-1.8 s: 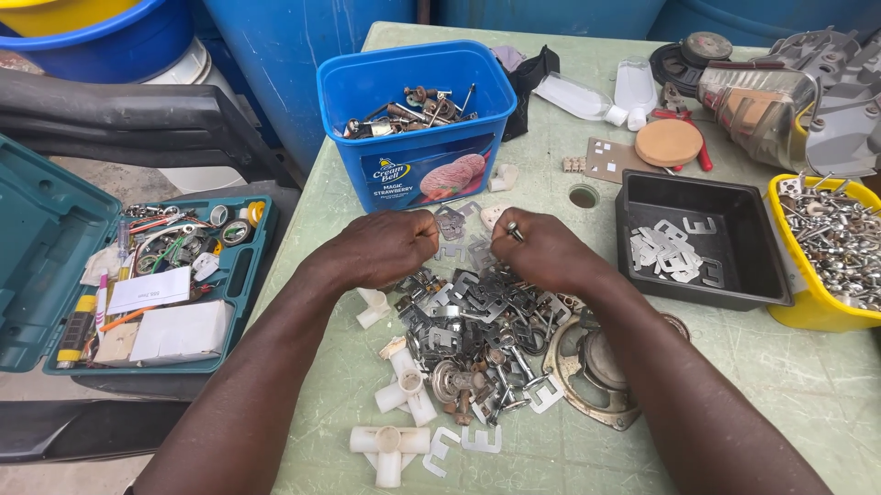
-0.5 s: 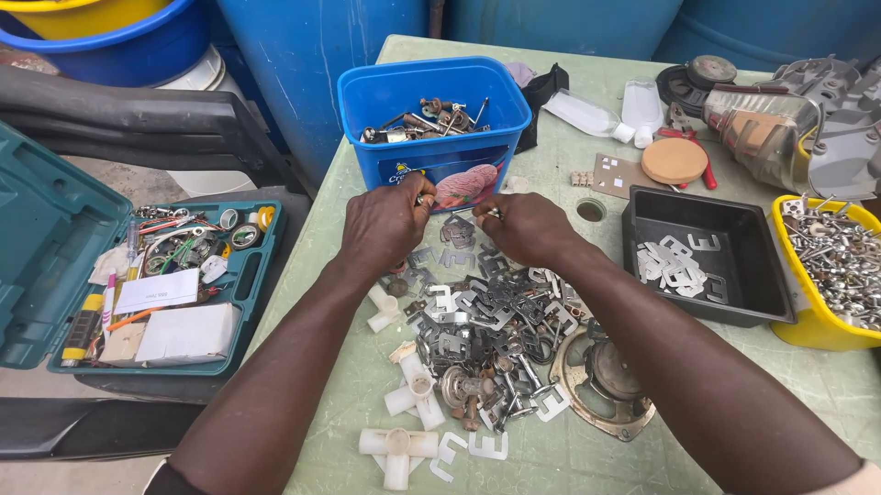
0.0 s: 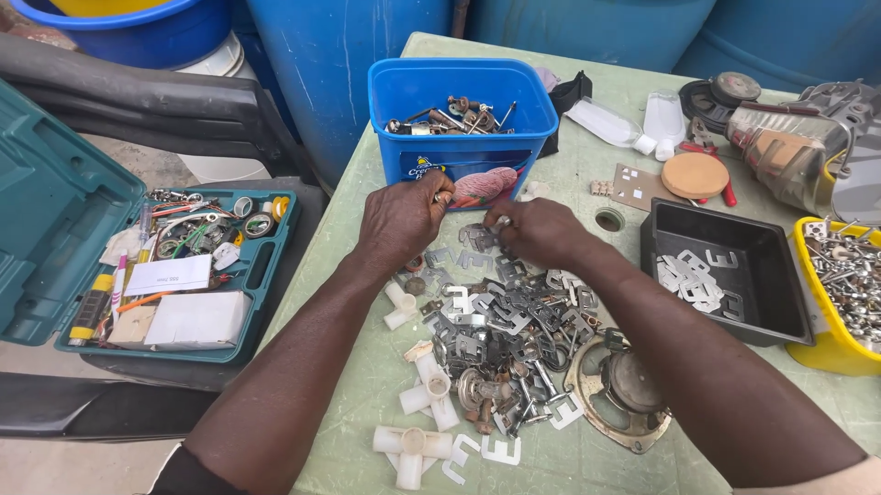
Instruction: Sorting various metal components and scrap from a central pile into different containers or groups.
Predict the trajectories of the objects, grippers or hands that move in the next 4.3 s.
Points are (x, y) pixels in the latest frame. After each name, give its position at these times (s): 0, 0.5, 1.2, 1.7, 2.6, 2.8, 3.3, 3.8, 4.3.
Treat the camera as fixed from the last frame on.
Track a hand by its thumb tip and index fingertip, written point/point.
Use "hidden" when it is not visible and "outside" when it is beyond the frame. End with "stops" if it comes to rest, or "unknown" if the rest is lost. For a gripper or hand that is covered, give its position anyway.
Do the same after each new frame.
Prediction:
white plastic cross pipe fitting: (412, 447) (412, 447) (412, 447) (412, 447) (417, 425) (419, 420) (359, 404) (353, 393) (378, 365)
white plastic cross pipe fitting: (432, 392) (432, 392) (432, 392) (432, 392) (439, 389) (441, 391) (382, 340) (388, 354) (411, 347)
rusty bolts: (487, 406) (487, 406) (487, 406) (487, 406) (487, 406) (487, 406) (486, 424) (480, 419) (540, 293)
left hand: (446, 195)/(446, 198) (446, 196)/(445, 201) (465, 107)/(454, 108) (447, 168)/(465, 139) (462, 419)/(439, 367) (451, 404)/(439, 379) (382, 342)/(367, 338) (393, 336)/(389, 321) (422, 314)/(423, 303)
right hand: (505, 229)/(489, 221) (496, 221)/(494, 219) (480, 104)/(487, 75) (510, 398)/(499, 353) (532, 335)/(502, 324) (533, 326)/(517, 306) (494, 415)/(495, 419) (493, 410)/(494, 416) (541, 311)/(538, 293)

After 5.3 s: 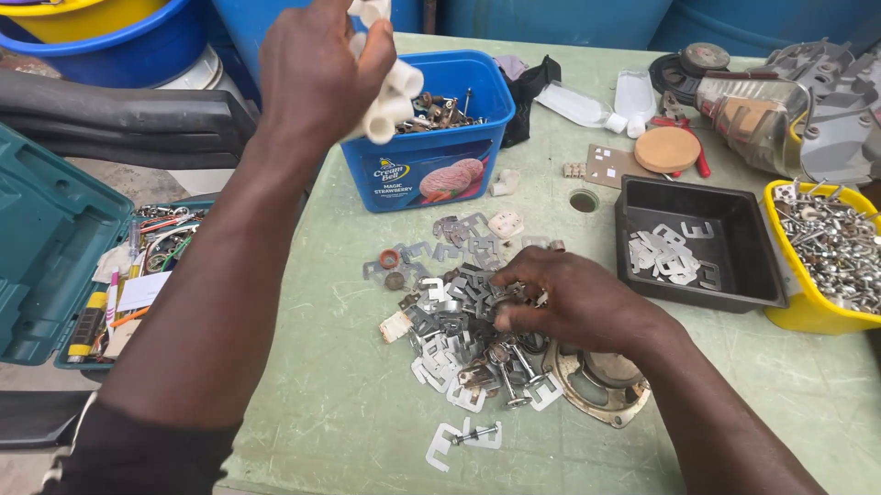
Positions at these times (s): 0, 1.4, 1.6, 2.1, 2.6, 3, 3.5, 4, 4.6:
chrome knob with round base: hidden hidden hidden (494, 364) (513, 359) (503, 291) (496, 279) (506, 298) (494, 291)
chrome knob with round base: (527, 370) (527, 370) (527, 370) (532, 372) (541, 321) (538, 299) (518, 288) (533, 322) (523, 315)
left hand: (380, 31)/(367, 15) (408, 89)/(409, 68) (404, 97)/(404, 89) (479, 365)/(486, 353) (514, 360)/(504, 353) (494, 277)/(498, 285) (506, 284)/(521, 273) (537, 315)/(531, 280) (517, 306)/(527, 280)
right hand: (500, 317)/(495, 288) (497, 309)/(504, 280) (509, 302)/(499, 287) (517, 393)/(513, 366) (548, 319)/(535, 319) (559, 283)/(536, 274) (537, 278)/(529, 269) (538, 274)/(533, 267) (530, 275)/(526, 271)

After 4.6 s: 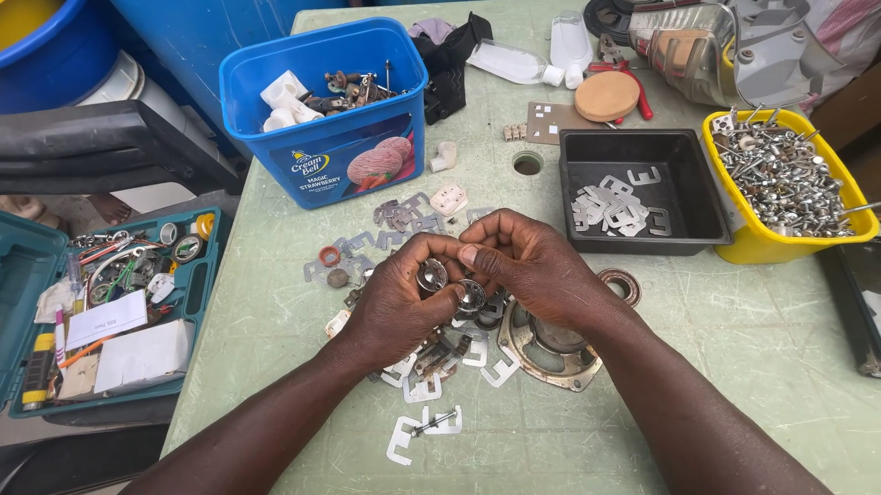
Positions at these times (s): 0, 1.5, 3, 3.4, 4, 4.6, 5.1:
chrome knob with white disc base: hidden (395, 296) (356, 301) (330, 209) hidden hidden hidden
round metal fittings: hidden (472, 252) (500, 237) (494, 241) (511, 224) (602, 163) (579, 182)
left hand: (457, 287)/(464, 257) (390, 305)/(399, 295) (373, 281)/(372, 270) (327, 177)/(319, 166) (368, 179)/(384, 170) (416, 223)/(426, 208) (448, 206)/(450, 177)
right hand: (465, 252)/(464, 248) (478, 276)/(459, 241) (499, 247)/(490, 222) (492, 250)/(481, 222) (507, 242)/(499, 206) (597, 175)/(609, 146) (571, 191)/(571, 160)

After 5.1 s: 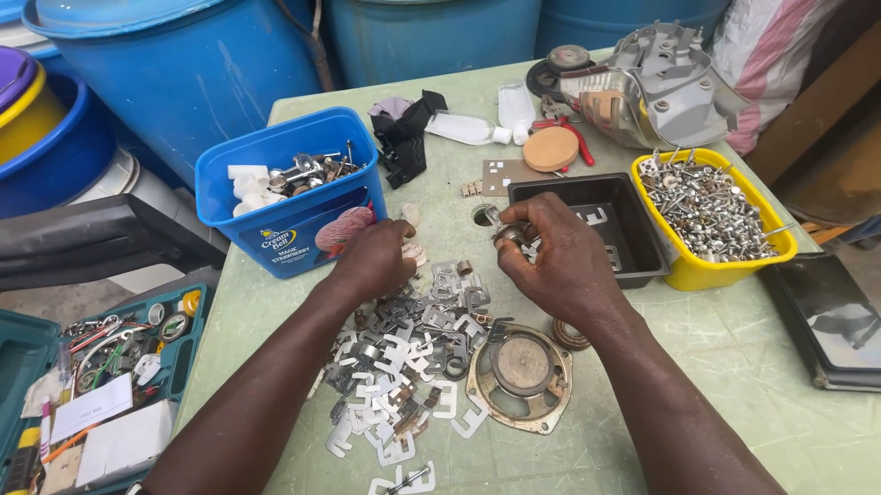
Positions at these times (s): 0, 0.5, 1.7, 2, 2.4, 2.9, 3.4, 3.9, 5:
round metal fittings: (512, 235) (511, 237) (501, 242) (503, 247) (494, 256) (476, 291) (470, 283) (456, 268) hidden
small translucent plastic elbow: (409, 214) (409, 214) (338, 139) (348, 167) stops
bunch of thin nails: hidden hidden hidden hidden hidden (426, 329) hidden hidden (305, 224)
left hand: (410, 264)/(411, 237) (467, 273)/(473, 262) (337, 130)/(349, 107) (382, 239)/(397, 219) (408, 320)/(426, 300) (427, 338)/(434, 327) (437, 352)/(435, 347) (449, 351)/(433, 355) (293, 234)/(285, 216)
right hand: (506, 244)/(503, 217) (504, 244)/(502, 219) (494, 251)/(494, 226) (497, 255)/(493, 230) (494, 264)/(484, 244) (475, 294)/(462, 281) (468, 288)/(458, 273) (458, 276)/(458, 257) (471, 268)/(464, 261)

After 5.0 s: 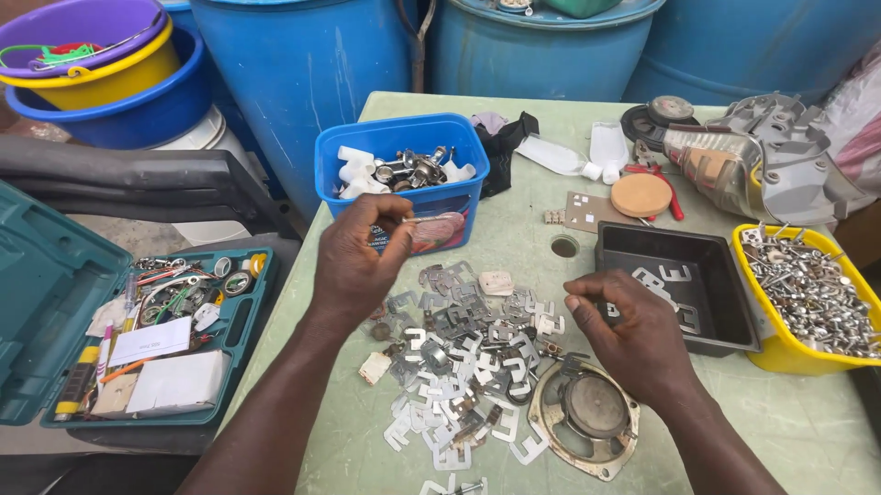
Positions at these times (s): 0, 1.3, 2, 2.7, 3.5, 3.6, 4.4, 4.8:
bunch of thin nails: (424, 219) (485, 346) (487, 289) (473, 303) hidden hidden hidden hidden
bunch of long nails: hidden hidden hidden (571, 313) (547, 348) (552, 341) (547, 336) (529, 380)
left hand: (409, 226)/(409, 207) (487, 349)/(482, 355) (471, 292)/(472, 277) (467, 310)/(492, 298) (501, 342)/(503, 348) (504, 342)/(503, 352) (473, 308)/(491, 317) (471, 375)/(479, 373)
right hand: (571, 296)/(565, 288) (539, 368)/(527, 355) (537, 358)/(534, 349) (588, 320)/(557, 302) (548, 355)/(541, 342) (554, 343)/(541, 334) (539, 341)/(530, 349) (528, 384)/(538, 382)

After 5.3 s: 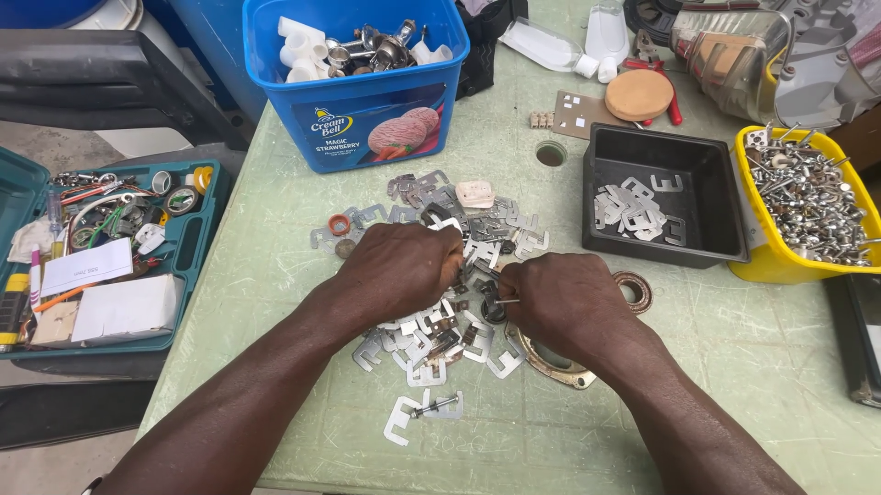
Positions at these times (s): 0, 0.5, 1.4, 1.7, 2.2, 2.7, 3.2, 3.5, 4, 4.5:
bunch of thin nails: hidden hidden hidden (462, 230) (439, 230) (429, 213) (419, 196) (409, 214) (420, 222) (432, 229)
bunch of long nails: (507, 301) (511, 285) (587, 254) (566, 267) (477, 291) (488, 278) (452, 284) (470, 261) (494, 207) (505, 215)
left hand: (460, 258)/(445, 265) (458, 266)/(442, 265) (444, 267)/(438, 282) (454, 242)/(471, 222) (428, 230)/(464, 220) (436, 223)/(457, 222) (419, 202)/(448, 214) (416, 227)/(425, 240) (417, 278)/(408, 289) (438, 222)/(442, 227)
right hand: (505, 303)/(515, 299) (511, 294)/(518, 291) (581, 187)/(559, 236) (548, 216)/(517, 234) (460, 281)/(462, 284) (475, 277)/(472, 274) (451, 290)/(443, 284) (465, 270)/(462, 266) (501, 218)/(485, 214) (493, 205)/(477, 218)

